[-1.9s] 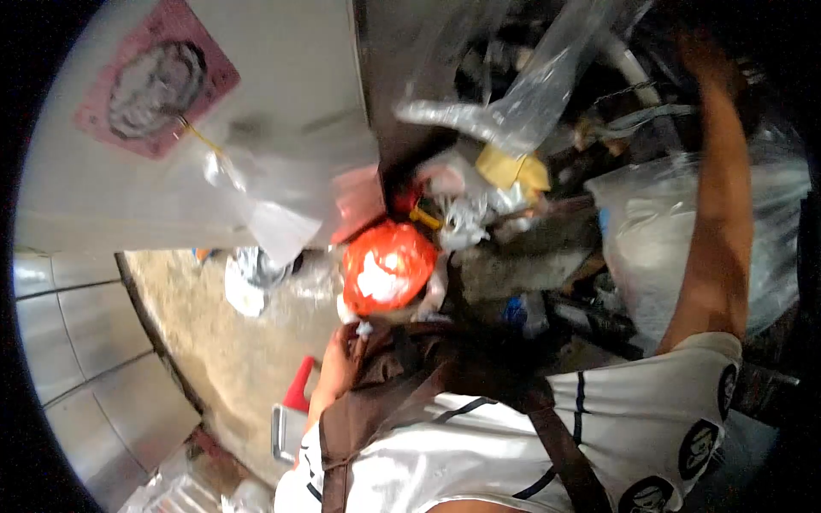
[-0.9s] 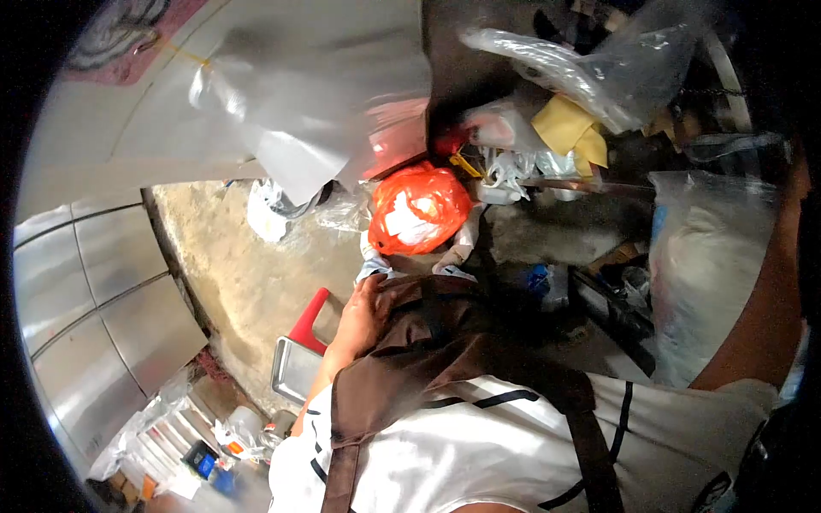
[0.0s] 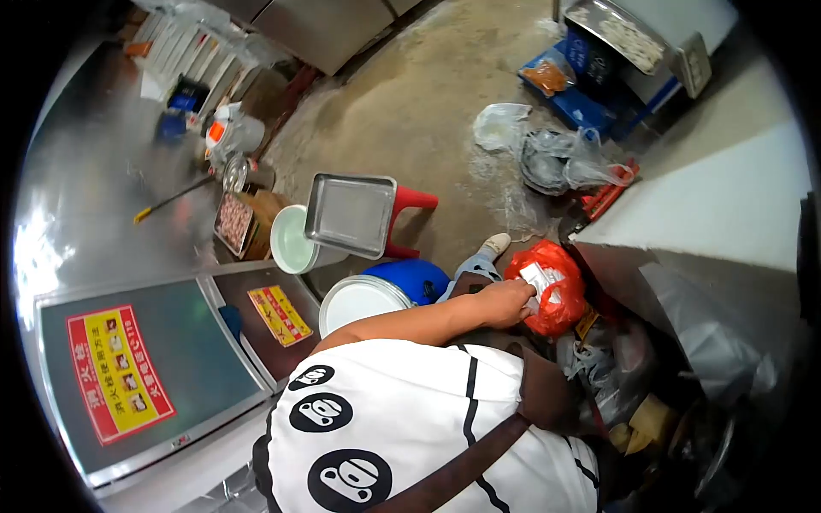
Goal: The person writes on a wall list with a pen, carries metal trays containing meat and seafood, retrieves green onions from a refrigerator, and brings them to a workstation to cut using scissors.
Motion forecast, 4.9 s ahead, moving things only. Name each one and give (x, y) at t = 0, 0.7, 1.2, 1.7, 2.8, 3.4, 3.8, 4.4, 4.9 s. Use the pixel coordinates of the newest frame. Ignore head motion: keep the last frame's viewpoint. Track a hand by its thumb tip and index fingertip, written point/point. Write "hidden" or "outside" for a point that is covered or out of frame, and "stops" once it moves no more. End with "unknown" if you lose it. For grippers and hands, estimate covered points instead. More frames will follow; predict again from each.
metal tray of peeled shrimp: (618, 35) (618, 35) (618, 35) (618, 35) (617, 37) (541, 20) (353, 21) (218, 111) (226, 178)
left hand: (528, 313)/(531, 296) (503, 217)/(508, 204) (475, 232)/(482, 216) (423, 150)/(426, 137) (412, 58)/(407, 65) (387, 43)/(380, 48) (282, 58)/(271, 72) (231, 138)/(238, 139) (247, 175)/(254, 181)

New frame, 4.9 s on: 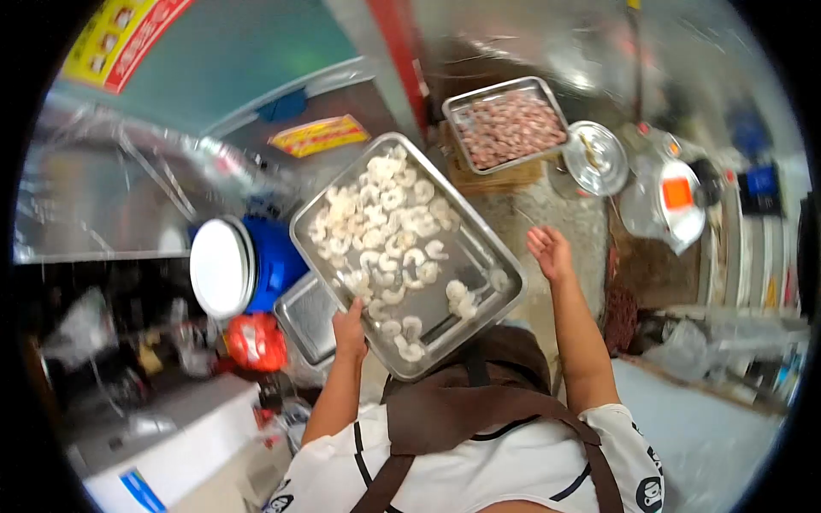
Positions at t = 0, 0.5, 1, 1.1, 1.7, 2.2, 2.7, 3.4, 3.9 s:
metal tray of peeled shrimp: (407, 254) (410, 235) (409, 256) (411, 255) (389, 225) (400, 239) (481, 185) (430, 67) (428, 57)
metal tray of pink meat pieces: (507, 124) (509, 127) (513, 135) (515, 136) (490, 116) (373, 124) (369, 148) (359, 114) (351, 114)
left hand: (358, 299)/(358, 292) (383, 291)/(383, 297) (395, 305)/(389, 307) (397, 298)/(388, 301) (421, 281)/(421, 276) (453, 247)/(450, 251) (524, 166)/(525, 177) (479, 59)/(478, 71) (484, 53)/(483, 66)
right hand: (550, 227)/(540, 225) (521, 165)/(517, 168) (524, 172)/(525, 170) (531, 168)/(530, 166) (530, 113)/(527, 114) (400, 93)/(398, 93) (373, 110)/(370, 113) (360, 90)/(361, 93) (356, 98)/(360, 111)

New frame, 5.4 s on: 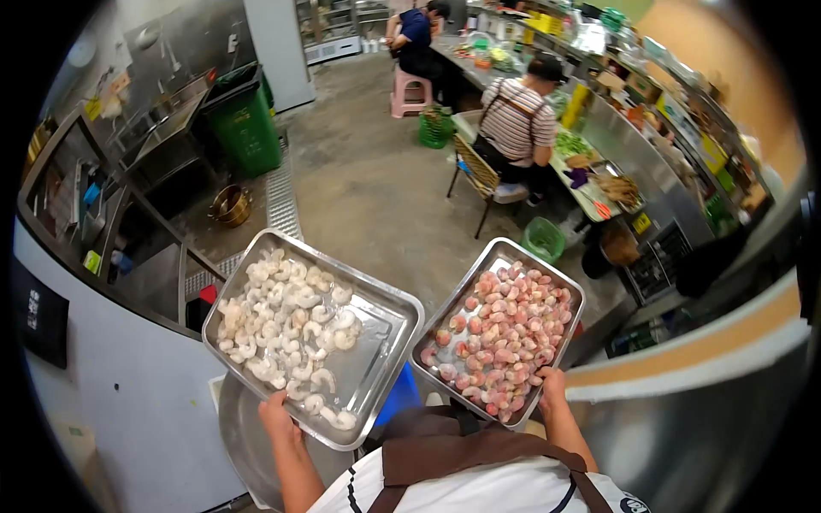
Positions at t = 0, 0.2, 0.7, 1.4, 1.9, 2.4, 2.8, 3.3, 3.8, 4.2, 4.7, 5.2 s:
metal tray of peeled shrimp: (313, 337) (315, 283) (291, 254) (332, 373) (355, 324) (365, 298) (386, 267) (367, 267) (353, 282) (344, 282) (362, 296) (391, 282)
metal tray of pink meat pieces: (499, 332) (488, 261) (466, 209) (456, 231) (448, 211) (468, 211) (468, 199) (467, 213) (456, 208) (459, 219) (501, 226) (520, 236)
left hand: (283, 393)/(282, 383) (288, 336)/(285, 330) (275, 298)/(269, 300) (354, 455)/(336, 456) (407, 386)/(386, 385) (392, 395)/(358, 390) (412, 385)/(384, 374) (386, 381)/(368, 367) (373, 390)/(352, 380) (357, 385)/(340, 374) (352, 387)/(343, 387) (367, 384)/(345, 374)
right hand: (538, 372)/(538, 371) (534, 291)/(533, 287) (518, 217)/(520, 213) (510, 223)/(509, 220) (498, 211)/(498, 205) (515, 220)/(514, 216) (516, 218)/(516, 214) (513, 238)/(513, 233) (498, 234)/(497, 228) (502, 247)/(500, 245) (544, 258)/(543, 254) (557, 271)/(559, 267)

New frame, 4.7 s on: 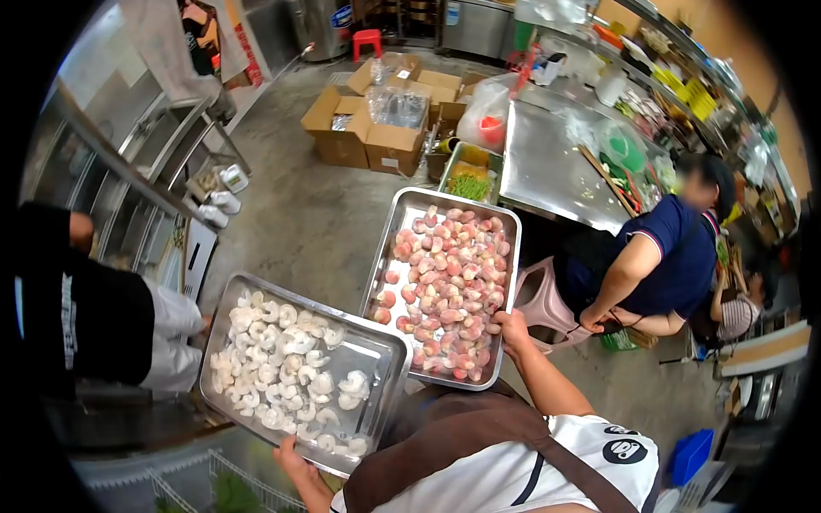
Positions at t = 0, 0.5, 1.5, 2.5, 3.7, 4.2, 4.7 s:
metal tray of peeled shrimp: (304, 372) (312, 371) (294, 349) (320, 242) (350, 226) stops
metal tray of pink meat pieces: (443, 287) (455, 304) (447, 269) (381, 227) hidden hidden hidden
left hand: (288, 436)/(289, 433) (286, 441)/(281, 431) (274, 416)/(269, 406) (285, 281)/(284, 281) (331, 257)/(320, 261) (337, 263)/(327, 268) (339, 260)/(325, 265)
right hand: (493, 318)/(493, 313) (499, 340)/(501, 336) (491, 297)/(491, 296) (409, 229)/(407, 230) (397, 194)/(405, 204) (399, 196)/(409, 207) (400, 210)/(409, 199)

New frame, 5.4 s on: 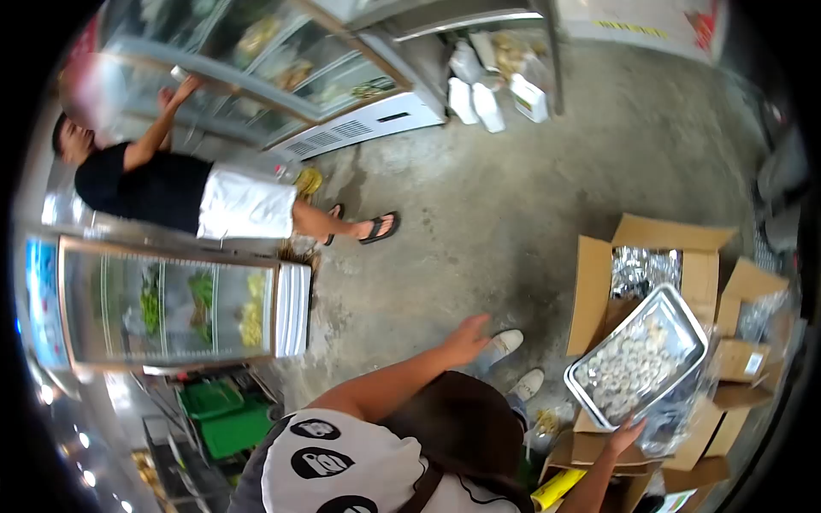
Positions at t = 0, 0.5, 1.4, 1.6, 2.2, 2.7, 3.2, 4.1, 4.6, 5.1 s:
right glass refrigerator door: (301, 58) (301, 58) (301, 58) (301, 58) (282, 18) (318, 88) (451, 137) stops
white plastic bin of bagged vegetables: hidden hidden hidden hidden hidden (261, 78) (340, 65) (327, 87) (340, 89) (350, 81)
left hand: (487, 342)/(485, 319) (344, 440)/(347, 429) (222, 265)/(223, 258) (215, 242)/(217, 237) (194, 186)/(196, 182) (252, 127)/(254, 118) (342, 77)/(344, 72) (323, 120)/(325, 115) (325, 97)/(323, 87) (330, 99)/(323, 92)
right hand: (633, 416)/(646, 417) (487, 453)/(495, 444) (227, 164)/(238, 149) (199, 103)/(211, 90) (188, 92)/(195, 91) (175, 177)/(185, 175) (325, 231)/(327, 226) (343, 110)/(351, 114) (350, 104)/(355, 104) (359, 83)/(364, 87)

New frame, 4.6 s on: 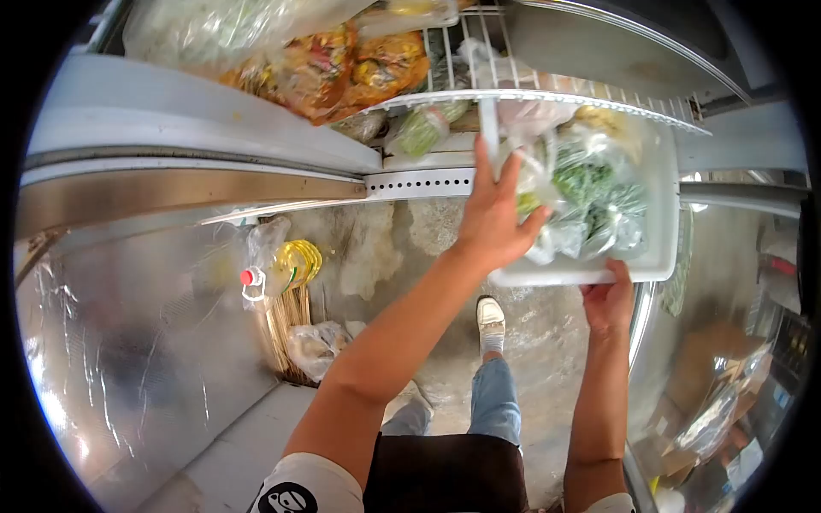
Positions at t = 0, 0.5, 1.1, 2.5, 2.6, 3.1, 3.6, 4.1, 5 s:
left glass refrigerator door: (141, 231) (141, 231) (141, 231) (139, 400) (159, 395) (184, 377) (194, 368) (200, 350) (200, 337)
white plastic bin of bagged vegetables: (584, 192) (589, 159) (584, 151) stops
bunch of green onions in a plastic bag: hidden hidden hidden (200, 191) (213, 180) (207, 191) (219, 285) (326, 357) (329, 344)
left hand: (541, 210)/(513, 153) (431, 142)/(404, 113) (380, 275)/(353, 223) outside outside/(197, 508) (256, 492)/(263, 489) (269, 480)/(276, 477) (281, 474)/(287, 471) (336, 381)/(349, 363)
right hand: (612, 258)/(608, 251) (633, 198)/(618, 193) (707, 56)/(673, 52) (255, 233)/(236, 185) (271, 186)/(248, 134) (256, 177)/(237, 145) (277, 302)/(259, 260) (377, 425)/(399, 395) (370, 102)/(383, 70)

